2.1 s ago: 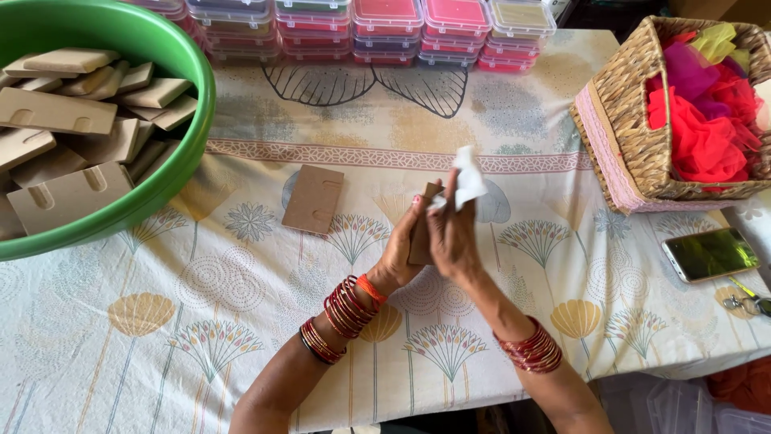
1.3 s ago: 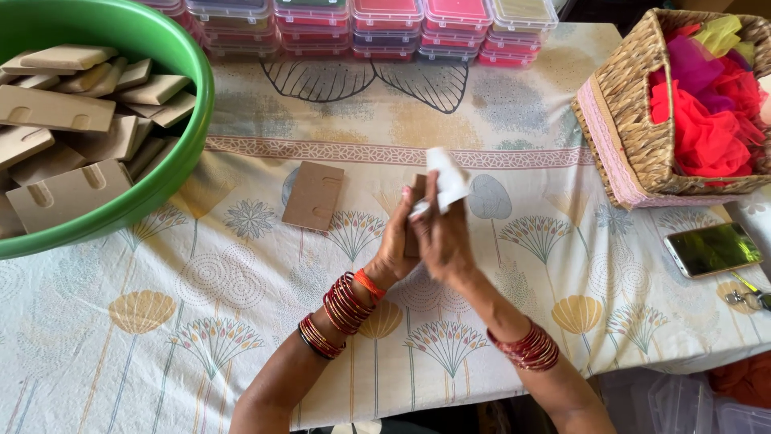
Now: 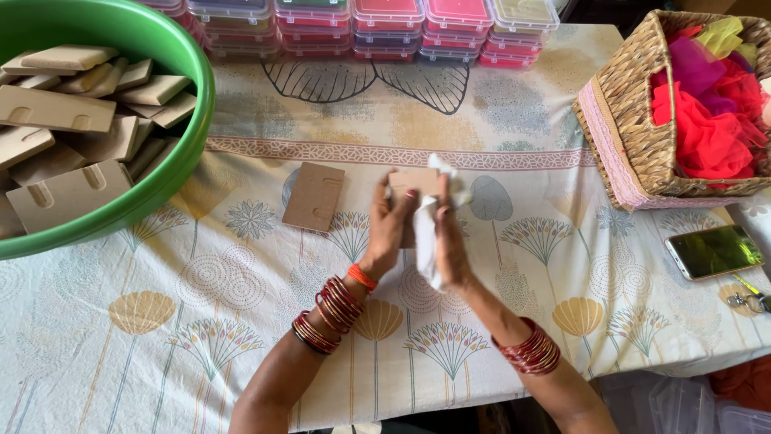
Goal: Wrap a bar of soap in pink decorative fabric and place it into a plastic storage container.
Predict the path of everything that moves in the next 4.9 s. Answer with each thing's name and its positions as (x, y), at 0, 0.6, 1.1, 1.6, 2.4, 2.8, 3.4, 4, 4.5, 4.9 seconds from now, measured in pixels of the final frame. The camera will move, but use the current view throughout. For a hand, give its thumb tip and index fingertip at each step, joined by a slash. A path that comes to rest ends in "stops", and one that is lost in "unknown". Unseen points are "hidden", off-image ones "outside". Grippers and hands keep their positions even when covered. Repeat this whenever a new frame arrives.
brown rectangular notched block: (414, 193) (400, 191) (411, 194) (408, 195) (423, 245) (414, 228) (411, 183) (422, 232) (411, 243) (424, 187)
white wiping cloth: (431, 223) (406, 247) (420, 226) (416, 236) (446, 183) (407, 210) (388, 227) (409, 210) (416, 200) (387, 232)
left hand: (415, 196)/(406, 173) (393, 188)/(382, 166) (406, 194)/(391, 171) (401, 191)/(392, 174) (429, 211)/(440, 202) (404, 209)/(419, 198) (404, 208)/(414, 192) (405, 200)/(435, 194) (395, 196)/(436, 200) (397, 210)/(410, 189)
right hand: (447, 215)/(449, 177) (432, 224)/(434, 187) (436, 222)/(416, 215) (436, 226)/(409, 222) (454, 205)/(452, 194) (412, 242)/(415, 218) (402, 233)/(401, 194) (429, 211)/(435, 171) (433, 203)/(442, 166) (400, 229)/(396, 195)

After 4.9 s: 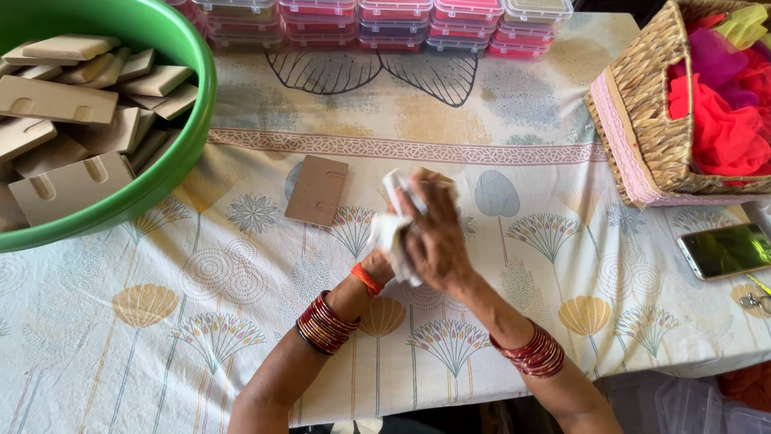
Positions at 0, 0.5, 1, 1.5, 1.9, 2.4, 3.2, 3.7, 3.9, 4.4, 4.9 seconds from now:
brown rectangular notched block: (431, 183) (425, 211) (426, 194) (399, 170) (399, 180) (406, 184) (429, 250) (415, 222) (414, 206) (428, 216) (440, 228)
white wiping cloth: (393, 229) (404, 215) (405, 212) (404, 209) (410, 211) (423, 209) (432, 193) (430, 195) (439, 195) (449, 198) (467, 193)
left hand: (404, 206)/(417, 184) (386, 190)/(434, 187) (392, 187)/(428, 189) (377, 176)/(409, 177) (385, 181)/(409, 187) (399, 186)/(424, 195) (407, 200)/(423, 214) (397, 193)/(417, 198) (403, 192)/(420, 192) (421, 200)/(422, 184) (430, 205)/(436, 191)
right hand: (406, 227)/(402, 191) (424, 215)/(411, 188) (422, 215)/(417, 182) (417, 223)/(414, 191) (424, 217)/(426, 182) (437, 211)/(442, 176) (448, 201)/(442, 169) (439, 199)/(442, 165) (454, 199)/(445, 181) (467, 202)/(453, 189) (482, 202)/(467, 186)

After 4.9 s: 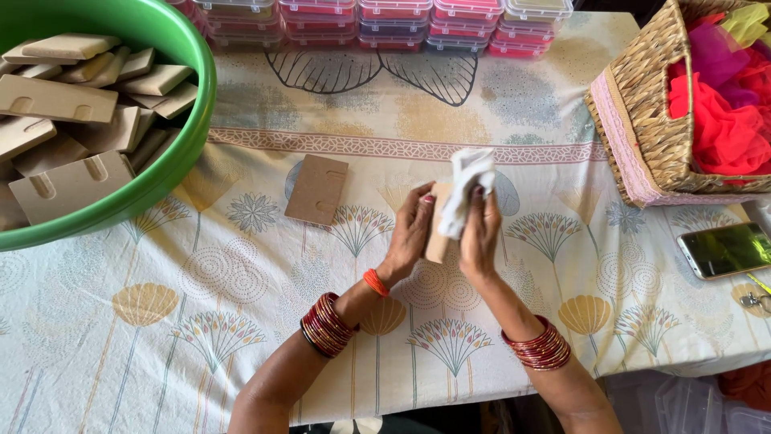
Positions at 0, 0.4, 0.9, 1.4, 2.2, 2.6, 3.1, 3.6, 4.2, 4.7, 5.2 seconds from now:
brown rectangular notched block: (438, 223) (441, 229) (427, 237) (405, 209) (433, 226) (423, 210) (422, 210) (431, 233) (441, 231) (439, 232) (436, 222)
white wiping cloth: (465, 188) (469, 184) (446, 185) (407, 195) (448, 182) (431, 190) (435, 183) (446, 183) (459, 177) stops
left hand: (428, 200)/(435, 186) (427, 201)/(431, 187) (414, 194)/(419, 188) (386, 184)/(414, 185) (426, 195)/(451, 192) (410, 190)/(437, 191) (408, 195)/(432, 192) (423, 200)/(444, 195) (434, 202)/(458, 204) (431, 202)/(451, 196) (425, 196)/(447, 192)
right hand: (480, 197)/(465, 181) (482, 191)/(482, 167) (453, 207)/(440, 186) (420, 216)/(414, 188) (461, 195)/(457, 162) (439, 203)/(443, 170) (439, 201)/(450, 166) (447, 197)/(459, 164) (463, 187)/(478, 152) stops

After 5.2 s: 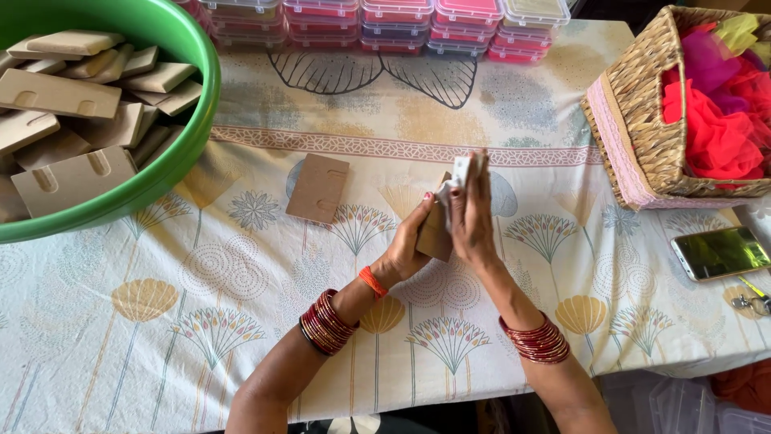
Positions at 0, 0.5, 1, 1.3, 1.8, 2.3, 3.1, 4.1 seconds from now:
brown rectangular notched block: (435, 227) (436, 238) (431, 239) (432, 185) (431, 177) (432, 223) (423, 238) (431, 204)
white wiping cloth: (454, 184) (448, 195) (442, 203) (398, 232) (405, 223) (422, 217) (439, 201) (448, 210)
left hand: (425, 201)/(446, 197) (428, 202)/(449, 199) (422, 199)/(449, 203) (407, 195)/(433, 189) (408, 191)/(434, 196) (424, 201)/(447, 204) (416, 197)/(442, 202) (410, 199)/(411, 182)
right hand: (457, 191)/(475, 155) (454, 196)/(469, 157) (448, 197)/(462, 160) (398, 238)/(403, 199) (404, 230)/(420, 188) (422, 216)/(440, 174) (445, 197)/(461, 158) (477, 201)/(466, 174)

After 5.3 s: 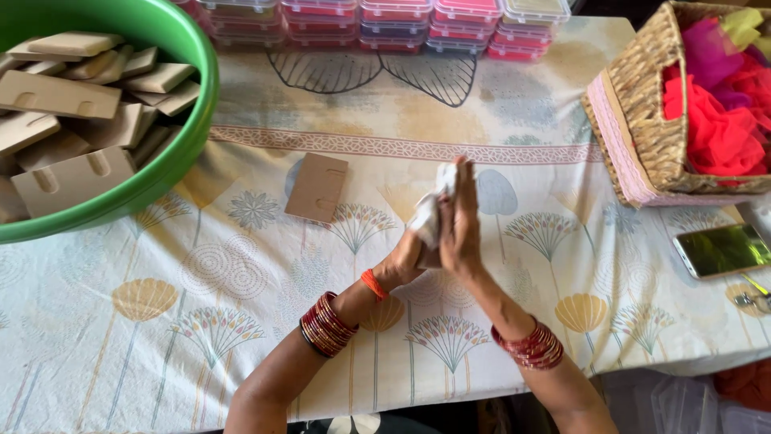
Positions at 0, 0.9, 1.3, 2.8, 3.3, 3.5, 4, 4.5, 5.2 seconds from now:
brown rectangular notched block: (430, 251) (465, 234) (441, 249) (441, 249) (441, 249) (441, 249) hidden hidden hidden
brown rectangular notched block: (317, 187) (317, 187) (317, 187) (317, 187) (317, 187) (317, 187) (316, 201) (409, 180) (521, 203)
white wiping cloth: (431, 207) (486, 181) (488, 177) (576, 187) stops
sheer pink fabric piece: (711, 51) hidden hidden (719, 39) (474, 184) (427, 214) (448, 233) (465, 248) (474, 250)
left hand: (428, 211)/(442, 196) (470, 244)/(472, 201) (441, 207)/(440, 182) (410, 202)/(411, 195) (450, 233)/(408, 175) (421, 231)/(428, 203) (431, 244)/(435, 233) (434, 258)/(447, 234) (445, 270)/(456, 226)
right hand: (448, 196)/(464, 160) (521, 167)/(505, 163) (522, 163)/(519, 147) (762, 33)/(761, 34) (489, 176)/(478, 173) (437, 186)/(424, 174) (346, 210)/(297, 196) (415, 209)/(418, 158) (515, 211)/(514, 177)

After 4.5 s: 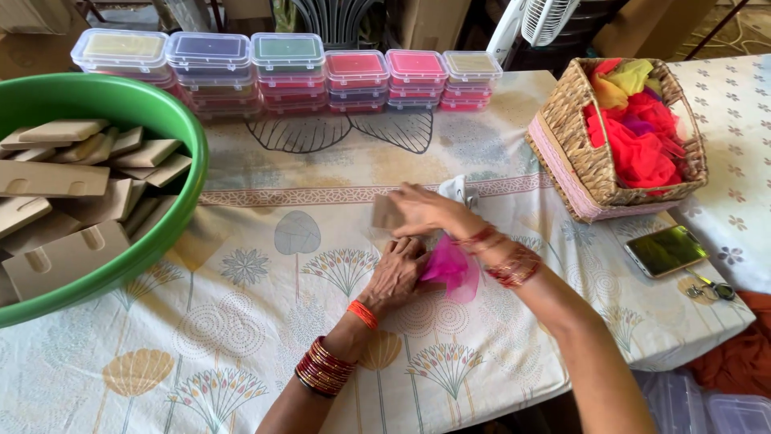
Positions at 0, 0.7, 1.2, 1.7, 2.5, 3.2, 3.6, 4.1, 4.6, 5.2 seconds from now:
brown rectangular notched block: hidden hidden (485, 255) (499, 265) stops
brown rectangular notched block: (390, 213) (492, 218) (500, 218) (510, 224) stops
sheer pink fabric piece: (451, 265) (452, 268) (493, 270) (501, 245) (421, 229) (416, 243) (415, 247) (415, 249) (416, 233) (416, 266)
left hand: (422, 284)/(430, 260) (434, 293)/(438, 249) (481, 290)/(480, 243) (491, 265)/(490, 245) (393, 228)/(399, 221) (392, 240)/(388, 234) (409, 271)/(394, 262) (400, 263)/(398, 232) (369, 241)/(373, 235) (405, 264)/(394, 264)
right hand: (398, 241)/(394, 195) (488, 229)/(481, 201) (480, 245)/(493, 202) (511, 213)/(503, 202) (445, 213)/(438, 206) (442, 226)/(440, 199) (449, 238)/(430, 226) (432, 241)/(427, 221) (453, 215)/(447, 220) (437, 262)/(420, 261)

